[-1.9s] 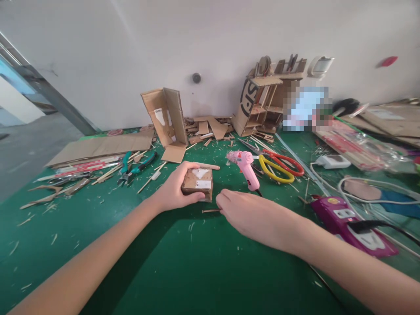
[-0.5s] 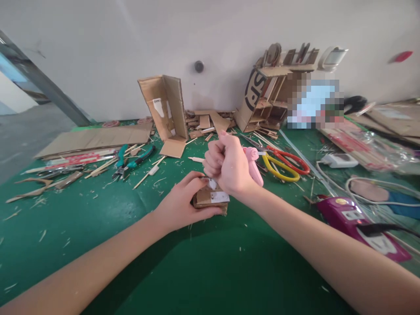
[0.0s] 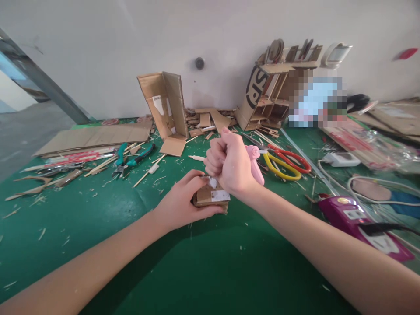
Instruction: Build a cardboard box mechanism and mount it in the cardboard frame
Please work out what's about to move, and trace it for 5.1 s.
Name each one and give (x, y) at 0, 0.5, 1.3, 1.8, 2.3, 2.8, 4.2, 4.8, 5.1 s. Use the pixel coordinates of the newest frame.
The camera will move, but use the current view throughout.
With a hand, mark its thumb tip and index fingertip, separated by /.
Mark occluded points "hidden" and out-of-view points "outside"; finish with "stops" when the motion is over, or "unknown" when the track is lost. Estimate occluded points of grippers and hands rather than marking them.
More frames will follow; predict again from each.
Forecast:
right hand: (217, 122)/(228, 157) (198, 140)/(215, 161) (220, 119)/(228, 152) (199, 137)/(216, 163) (225, 115)/(229, 150) (214, 129)/(226, 154) (205, 133)/(224, 155) (201, 146)/(218, 164) (202, 140)/(220, 159)

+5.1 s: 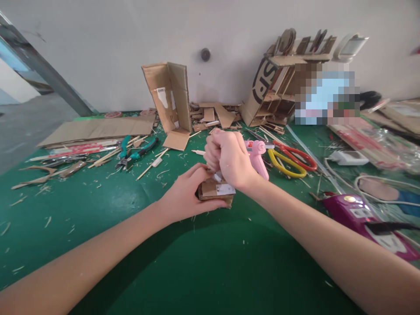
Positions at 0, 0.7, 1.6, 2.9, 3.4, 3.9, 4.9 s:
small cardboard box: (216, 190) (215, 188) (216, 189) (215, 190) (216, 200) (215, 191) (211, 185)
pink hot glue gun: (256, 153) (256, 153) (256, 153) (256, 153) (262, 145) (263, 152) (266, 175)
left hand: (227, 207)/(214, 182) (226, 206)/(209, 172) (225, 208)/(211, 174) (222, 213)/(216, 179) (222, 225)/(218, 195) (223, 216)/(214, 184) (219, 199)/(210, 175)
right hand: (209, 132)/(227, 152) (219, 117)/(233, 147) (232, 112)/(241, 146) (258, 186)/(281, 193) (257, 158)/(258, 160) unknown

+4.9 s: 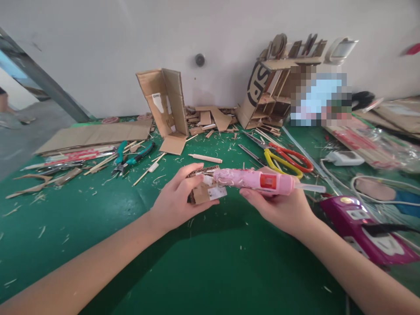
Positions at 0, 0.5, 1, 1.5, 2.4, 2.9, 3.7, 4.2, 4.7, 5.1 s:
long metal nail: hidden hidden hidden hidden hidden hidden hidden hidden (282, 255) (232, 186)
pink hot glue gun: (257, 181) (255, 181) (254, 180) (262, 173) (257, 160) (252, 160) (251, 158) (252, 158) (253, 162) (262, 160)
left hand: (214, 204)/(205, 180) (214, 202)/(203, 180) (215, 201)/(204, 177) (216, 204)/(204, 180) (219, 209)/(209, 179) (217, 202)/(204, 177) outside outside (270, 261)/(271, 263) (229, 196)/(224, 200)
right hand: (239, 189)/(252, 194) (241, 186)/(254, 196) (241, 185)/(259, 197) (247, 178)/(257, 192) (249, 165)/(262, 183) (246, 161)/(254, 175) (246, 160)/(255, 175) (247, 159)/(252, 175) (261, 179)/(277, 191) (233, 170)/(221, 189)

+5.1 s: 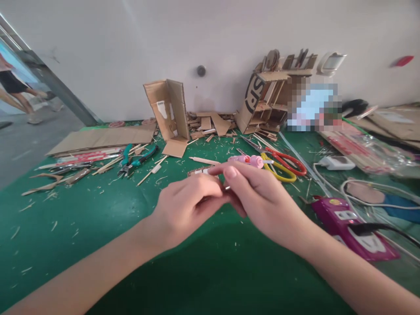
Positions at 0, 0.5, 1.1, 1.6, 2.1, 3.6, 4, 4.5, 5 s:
small cardboard box: (199, 174) (199, 174) (218, 179) (221, 182) (222, 182) (225, 185) stops
long metal nail: (226, 186) (240, 168) (241, 170) hidden hidden (249, 166) (244, 162) (258, 164) (258, 168)
left hand: (222, 194)/(217, 196) (212, 201)/(200, 148) (221, 190)/(218, 173) (221, 192)/(221, 182) (220, 193)/(220, 183) (222, 200)/(222, 194) (224, 201)/(222, 190) (222, 198)/(226, 177) (221, 198)/(226, 180)
right hand: (224, 170)/(215, 187) (221, 165)/(223, 177) (249, 148)/(241, 169) (241, 149)/(242, 172) (242, 147)/(242, 174) (237, 157)/(234, 181) (232, 154)/(235, 180) (277, 151)/(259, 176) (281, 156)/(262, 180)

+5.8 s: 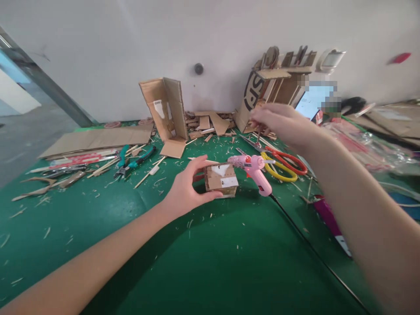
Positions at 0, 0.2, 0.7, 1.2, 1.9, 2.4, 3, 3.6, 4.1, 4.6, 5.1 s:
small cardboard box: (220, 179) (213, 176) (204, 188) (203, 184) (202, 169) (203, 170) (203, 170) (203, 170) (203, 170) (172, 151) (174, 152)
pink hot glue gun: (252, 168) (252, 168) (252, 168) (252, 168) (252, 168) (249, 164) (241, 147) (245, 146) stops
flat cardboard square: (173, 149) (173, 149) (173, 149) (173, 149) (173, 149) (173, 149) (178, 153) (175, 140) (197, 138) (203, 148) (204, 148)
left hand: (221, 196)/(210, 157) (204, 173)/(199, 152) (184, 171)/(208, 157) (197, 160)/(215, 169) (204, 175)/(195, 149) (176, 148)/(166, 141) (178, 154)/(178, 152) (178, 144)/(178, 138) (192, 139)/(188, 115) (202, 157)/(200, 135) (206, 150)/(199, 141)

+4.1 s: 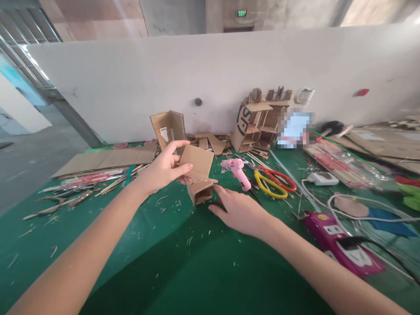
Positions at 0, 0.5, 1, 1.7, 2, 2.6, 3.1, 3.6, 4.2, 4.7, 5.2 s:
small cardboard box: (201, 189) (175, 173) (177, 174) (182, 177) stops
long metal nail: hidden hidden hidden hidden (218, 202) (214, 187) (213, 189) (213, 190) (214, 191) (214, 193) (210, 193)
flat cardboard square: (196, 163) (202, 170) (202, 170) (204, 168) (202, 169) (207, 181) (207, 184) (205, 183) (209, 185) (209, 184) (202, 184)
left hand: (192, 164)/(189, 143) (201, 178)/(199, 158) (204, 172)/(198, 164) (194, 179)/(194, 174) (195, 180)/(193, 177) (213, 189)/(207, 181) (210, 188)/(207, 181) (210, 188)/(207, 182) (210, 194)/(209, 182) (207, 193)/(207, 183) (203, 189)/(199, 186)
right hand: (213, 205)/(213, 190) (265, 189)/(262, 195) (255, 170)/(253, 170) unknown

